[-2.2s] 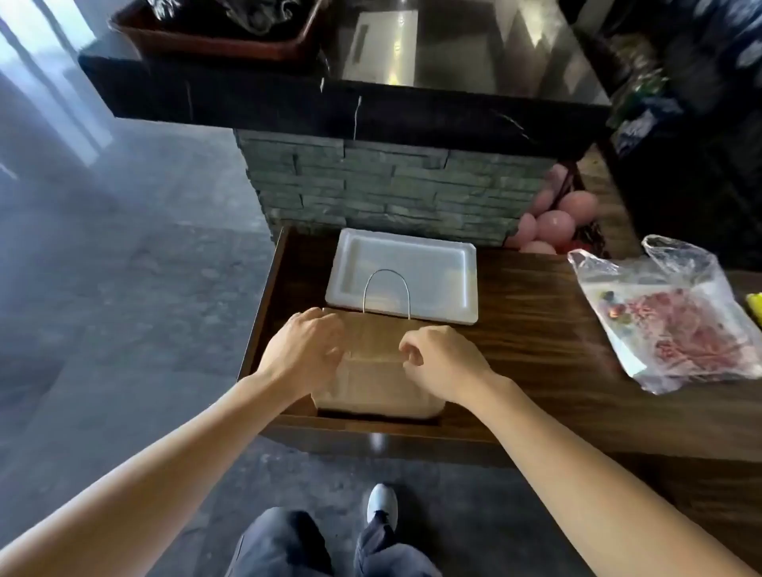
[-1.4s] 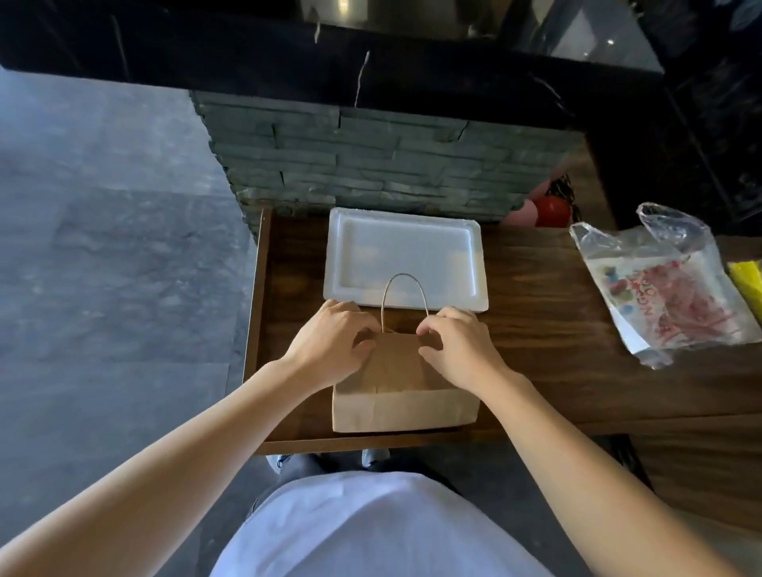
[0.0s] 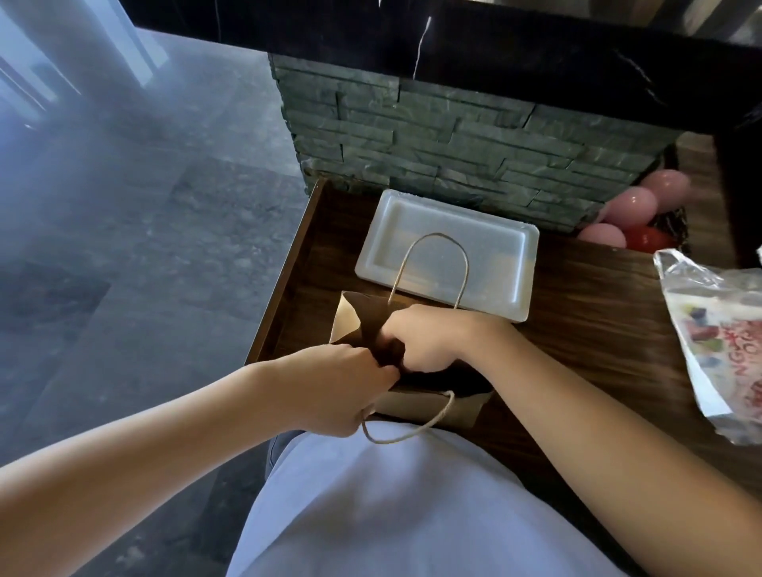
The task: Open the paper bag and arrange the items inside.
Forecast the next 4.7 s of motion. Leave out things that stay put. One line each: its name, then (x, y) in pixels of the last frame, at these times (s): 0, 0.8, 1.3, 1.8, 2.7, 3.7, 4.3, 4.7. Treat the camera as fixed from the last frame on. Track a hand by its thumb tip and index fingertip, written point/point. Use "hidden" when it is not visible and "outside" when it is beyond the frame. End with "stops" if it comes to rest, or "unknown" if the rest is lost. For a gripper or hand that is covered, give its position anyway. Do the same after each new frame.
brown paper bag: (411, 363) (428, 358) (432, 356) (437, 362) (422, 377) (434, 357) stops
small red box: hidden (401, 356) (401, 356) (401, 357) (400, 374) hidden (374, 390) (395, 392)
right hand: (402, 361)/(379, 358) (436, 357)/(414, 311) (430, 360)/(399, 311) (426, 357)/(401, 318) (402, 366)/(392, 352) (388, 363)/(389, 358) (389, 378)/(394, 359) (419, 393)/(399, 373)

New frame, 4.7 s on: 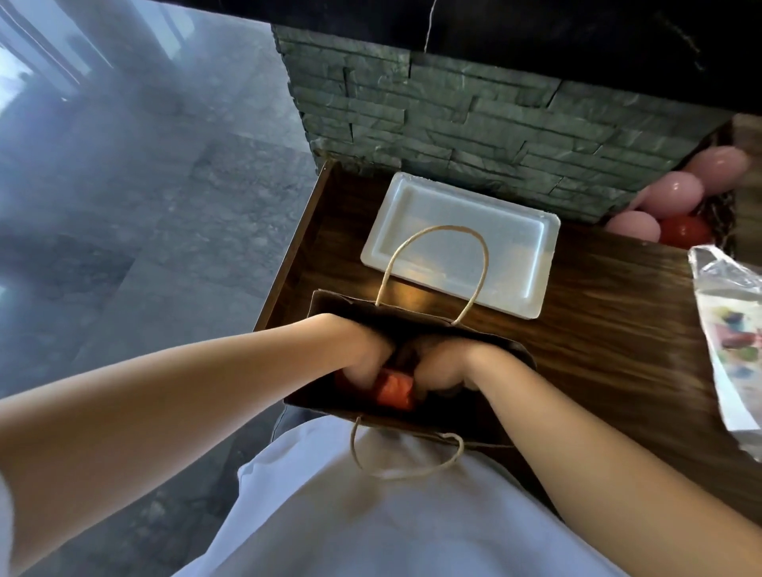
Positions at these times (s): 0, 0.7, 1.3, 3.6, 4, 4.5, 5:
paper cup: hidden hidden hidden hidden (441, 370) (441, 354) (470, 379)
left hand: (377, 385)/(383, 368) (365, 395)/(367, 385) (377, 386)/(378, 373) (429, 392)/(416, 399) (418, 368)/(423, 354) (438, 334)/(426, 335) (452, 371)/(449, 370)
right hand: (413, 392)/(396, 369) (384, 364)/(390, 353) (400, 367)/(404, 341) (436, 369)/(438, 357) (472, 369)/(451, 335) (472, 380)/(452, 336) (455, 406)/(450, 363)

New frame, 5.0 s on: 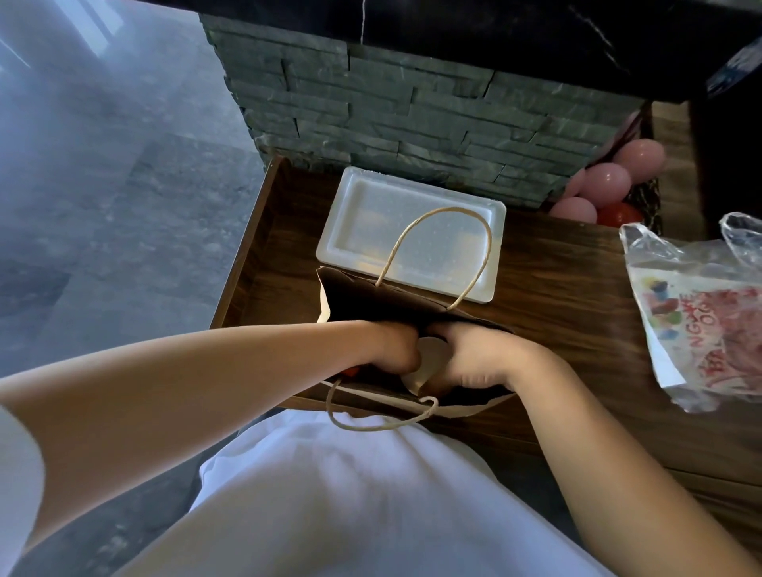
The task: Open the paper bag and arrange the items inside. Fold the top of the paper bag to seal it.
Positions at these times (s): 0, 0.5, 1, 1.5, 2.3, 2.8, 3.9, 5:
brown paper bag: (411, 351) (411, 351) (411, 351) (397, 346) (387, 338) (390, 332) (383, 359) (383, 359)
paper cup: (427, 363) (417, 380) (419, 365) (419, 365) (419, 365) hidden hidden hidden
left hand: (412, 357)/(410, 358) (400, 371)/(395, 372) (375, 334)/(395, 351) (304, 383)/(333, 335) (319, 368)/(318, 334) (333, 321)/(342, 315) (348, 361)/(353, 356) (319, 348)/(323, 347)
right hand: (415, 390)/(409, 350) (424, 372)/(420, 365) (464, 350)/(443, 305) (449, 422)/(448, 373) (434, 388)/(441, 360) (448, 363)/(464, 331) (396, 368)/(391, 362) (432, 377)/(429, 374)

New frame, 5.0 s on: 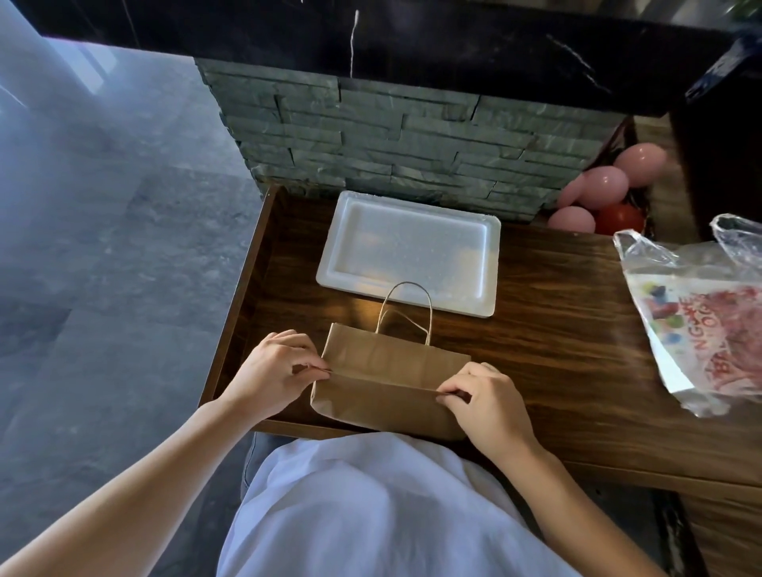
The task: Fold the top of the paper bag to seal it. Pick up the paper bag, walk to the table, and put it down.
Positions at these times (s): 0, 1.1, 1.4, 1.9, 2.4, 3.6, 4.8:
brown paper bag: (391, 383) (391, 384) (391, 382) (399, 368) (424, 354) outside hidden
left hand: (325, 374)/(329, 373) (330, 381)/(346, 362) (343, 381)/(353, 365) (352, 340)/(358, 338) (373, 315)/(373, 325) outside unknown
right hand: (440, 397)/(436, 394) (431, 407)/(431, 383) (434, 389)/(431, 381) (450, 353)/(443, 351) (492, 340)/(483, 330) outside unknown

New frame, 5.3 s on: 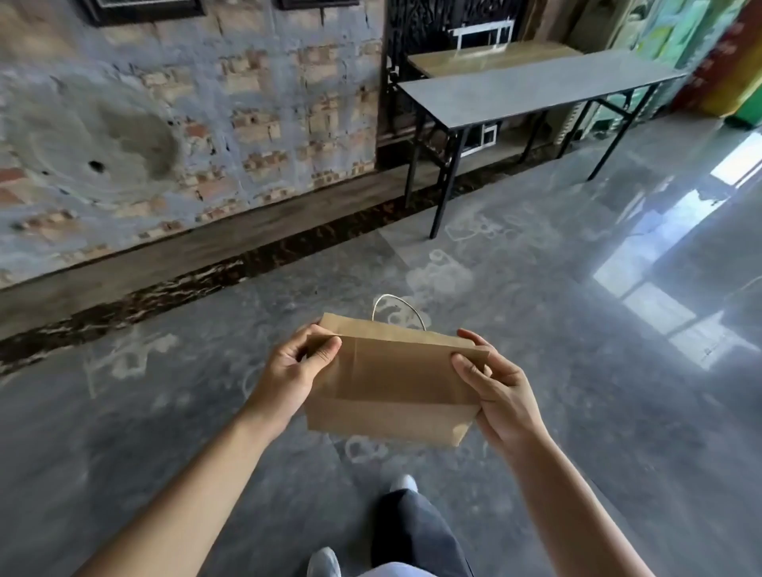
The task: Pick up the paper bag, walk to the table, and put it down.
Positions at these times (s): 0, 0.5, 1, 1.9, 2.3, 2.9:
brown paper bag: (395, 381) (465, 163) (478, 89) (498, 47) (494, 55) (492, 72)
left hand: (344, 343)/(341, 353) (434, 141)/(436, 146) (457, 73)/(458, 78) (480, 40)/(481, 43) (477, 53)/(480, 50) (478, 73)/(478, 71)
right hand: (456, 364)/(449, 364) (505, 152)/(501, 157) (505, 81)/(505, 81) (514, 40)/(511, 44) (505, 48)/(503, 54) (506, 68)/(502, 68)

